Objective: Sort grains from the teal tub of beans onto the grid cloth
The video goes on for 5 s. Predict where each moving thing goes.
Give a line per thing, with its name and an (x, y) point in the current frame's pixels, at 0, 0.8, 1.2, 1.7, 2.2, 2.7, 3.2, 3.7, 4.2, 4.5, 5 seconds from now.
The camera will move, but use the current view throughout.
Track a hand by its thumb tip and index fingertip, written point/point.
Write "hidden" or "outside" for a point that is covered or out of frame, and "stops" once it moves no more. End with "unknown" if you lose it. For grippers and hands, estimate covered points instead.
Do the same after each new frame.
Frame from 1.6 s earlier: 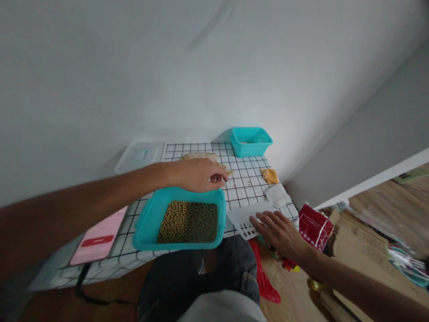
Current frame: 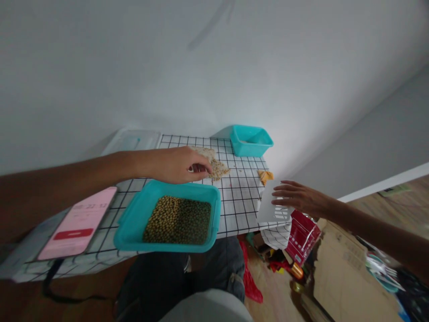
white slotted plastic scraper: (273, 202) (228, 177) (250, 153) (234, 161) (218, 164) (217, 161) (227, 155) (226, 163) (221, 168) (217, 169) (207, 159)
small heap of mixed grains: (219, 169) (219, 169) (219, 169) (219, 169) (211, 168) (209, 169) (211, 170) (212, 172) (209, 176) (208, 178) (207, 180)
left hand: (209, 176)/(214, 176) (227, 173)/(227, 162) (244, 142)/(241, 146) (227, 149)/(230, 151) (212, 152)/(217, 155) (209, 148)/(215, 151) (217, 148)/(219, 150) (215, 155)/(219, 157) (210, 160)/(214, 161) (205, 163)/(210, 163) (194, 157)/(197, 160)
right hand: (287, 205)/(273, 204) (237, 168)/(231, 172) (254, 153)/(255, 152) (244, 164)/(246, 169) (227, 172)/(230, 176) (226, 168)/(229, 170) (242, 154)/(241, 155) (241, 164)/(240, 165) (238, 168)/(239, 172) (234, 168)/(234, 171) (225, 156)/(223, 158)

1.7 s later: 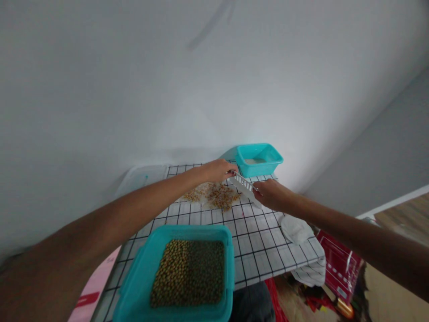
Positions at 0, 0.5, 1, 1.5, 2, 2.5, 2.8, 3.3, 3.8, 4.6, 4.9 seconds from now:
white slotted plastic scraper: (244, 189) (227, 195) (225, 193) (236, 182) (235, 193) (230, 200) (226, 202) (214, 193) (209, 196) (204, 197) (206, 199)
small heap of mixed grains: (223, 196) (220, 199) (218, 202) (220, 202) (221, 204) (219, 209) (218, 212) stops
left hand: (235, 176)/(238, 177) (218, 183)/(225, 185) (214, 180)/(222, 181) (224, 178)/(226, 178) (222, 186)/(227, 186) (217, 193)/(222, 193) (213, 198)/(218, 195) (200, 196)/(204, 196) (197, 200)/(201, 200) (191, 202)/(196, 201) (192, 206)/(198, 204)
right hand: (256, 191)/(258, 195) (237, 205)/(241, 207) (235, 202)/(240, 203) (252, 179)/(250, 179) (252, 191)/(252, 191) (249, 198)/(251, 200) (245, 199)/(246, 200) (232, 187)/(231, 187) (227, 188)/(225, 189) (222, 189)/(221, 189) (224, 191)/(223, 192)

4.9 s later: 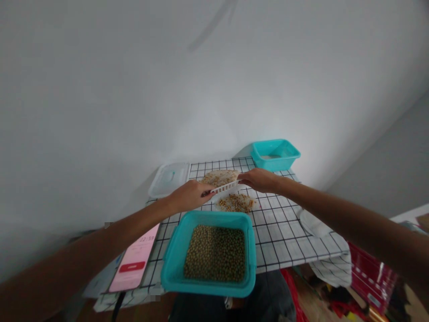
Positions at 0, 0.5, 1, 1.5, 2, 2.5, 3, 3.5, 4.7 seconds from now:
white slotted plastic scraper: (226, 190) (230, 182) (231, 184) (229, 194) (228, 186) (240, 192) (254, 190) (243, 194) (235, 195)
left hand: (214, 195)/(219, 193) (221, 187)/(225, 186) (222, 189)/(223, 192) (219, 198)/(223, 199) (220, 188)/(223, 189) (232, 192)/(230, 196) (246, 185)/(247, 187) (235, 191)/(237, 193) (227, 197)/(227, 200)
right hand: (242, 183)/(240, 184) (248, 175)/(246, 176) (245, 178)/(241, 178) (246, 187)/(242, 186) (245, 179)/(242, 180) (255, 187)/(252, 187) (270, 189)/(270, 189) (261, 193)/(260, 193) (250, 189)/(249, 190)

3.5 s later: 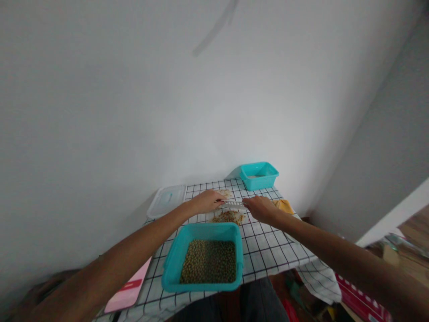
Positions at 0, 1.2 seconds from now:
left hand: (225, 204)/(227, 207) (219, 210)/(219, 213)
right hand: (247, 205)/(247, 206) (238, 203)/(238, 205)

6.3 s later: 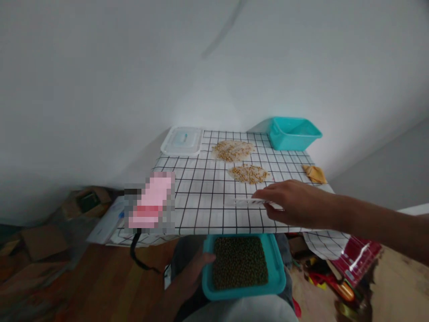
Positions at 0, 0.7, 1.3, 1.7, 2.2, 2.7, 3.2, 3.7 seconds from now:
teal tub of beans: hidden (257, 266) (258, 265) (253, 262) (247, 262) (234, 264) (253, 265) (254, 263)
white slotted plastic scraper: (245, 202) (258, 176) (263, 184) (267, 196) (250, 218) (239, 235) (262, 167) (261, 177)
right hand: (269, 208)/(255, 202) (274, 178)/(263, 173) (280, 185)/(265, 180) (282, 199)/(267, 194) (268, 228)/(258, 224) (255, 241)/(238, 235) (276, 170)/(268, 164) (275, 182)/(266, 176)

